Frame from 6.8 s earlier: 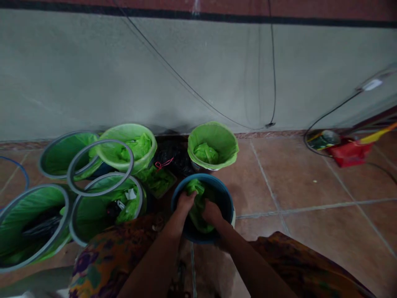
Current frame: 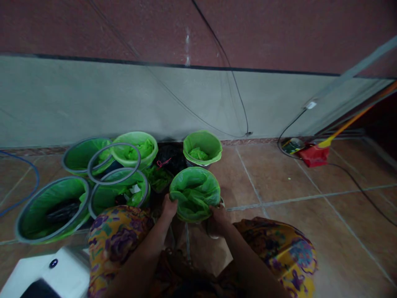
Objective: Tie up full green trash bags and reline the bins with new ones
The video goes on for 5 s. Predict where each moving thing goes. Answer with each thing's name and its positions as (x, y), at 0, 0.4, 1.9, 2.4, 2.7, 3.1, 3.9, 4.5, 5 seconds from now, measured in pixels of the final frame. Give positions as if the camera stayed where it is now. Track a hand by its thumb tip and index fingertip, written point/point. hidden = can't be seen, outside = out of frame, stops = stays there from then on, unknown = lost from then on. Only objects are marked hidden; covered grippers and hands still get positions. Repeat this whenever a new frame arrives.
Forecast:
left hand: (177, 200)/(172, 195) (190, 199)/(189, 193) unknown

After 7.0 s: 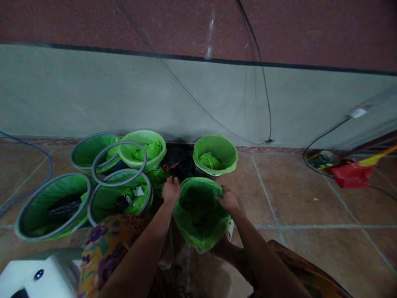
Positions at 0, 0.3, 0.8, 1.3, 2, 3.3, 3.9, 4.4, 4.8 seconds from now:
green trash bag: (201, 213) (200, 212) (203, 215) (192, 213) (192, 214) (200, 213) stops
blue plastic bin: (201, 216) (200, 215) (203, 217) (192, 215) (192, 216) (199, 215) (202, 217) stops
left hand: (175, 179)/(174, 178) (182, 174)/(184, 180) (188, 185)/(188, 184) (184, 183)/(183, 169) (182, 183)/(185, 182) (182, 177)/(178, 169) (200, 177)/(197, 180) (195, 186)/(195, 183) (182, 183)/(170, 175)
right hand: (218, 194)/(222, 186) (211, 177)/(210, 176) (211, 184)/(209, 182) (216, 208)/(221, 200) (201, 184)/(199, 184) (221, 201)/(223, 201) (212, 182)/(209, 184) (212, 188)/(210, 187) (207, 180)/(205, 178)

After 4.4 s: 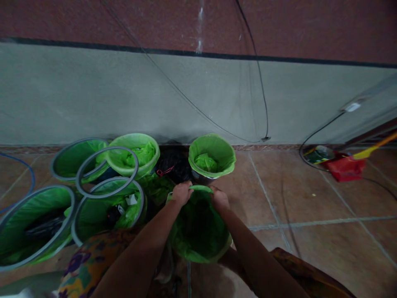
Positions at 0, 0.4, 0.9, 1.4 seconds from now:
left hand: (193, 191)/(193, 188) (178, 190)/(164, 181) (180, 199)/(179, 187) (183, 196)/(184, 193)
right hand: (210, 193)/(208, 191) (204, 184)/(202, 182) (218, 197)/(218, 190) (200, 188)/(196, 185)

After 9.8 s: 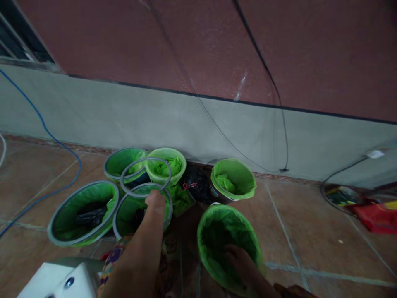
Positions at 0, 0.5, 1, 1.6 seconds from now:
gray plastic bin ring: hidden (235, 232) (244, 256) (234, 244)
right hand: (228, 254)/(222, 249) (270, 230)/(261, 227) (271, 268)/(270, 270) (260, 248)/(259, 248)

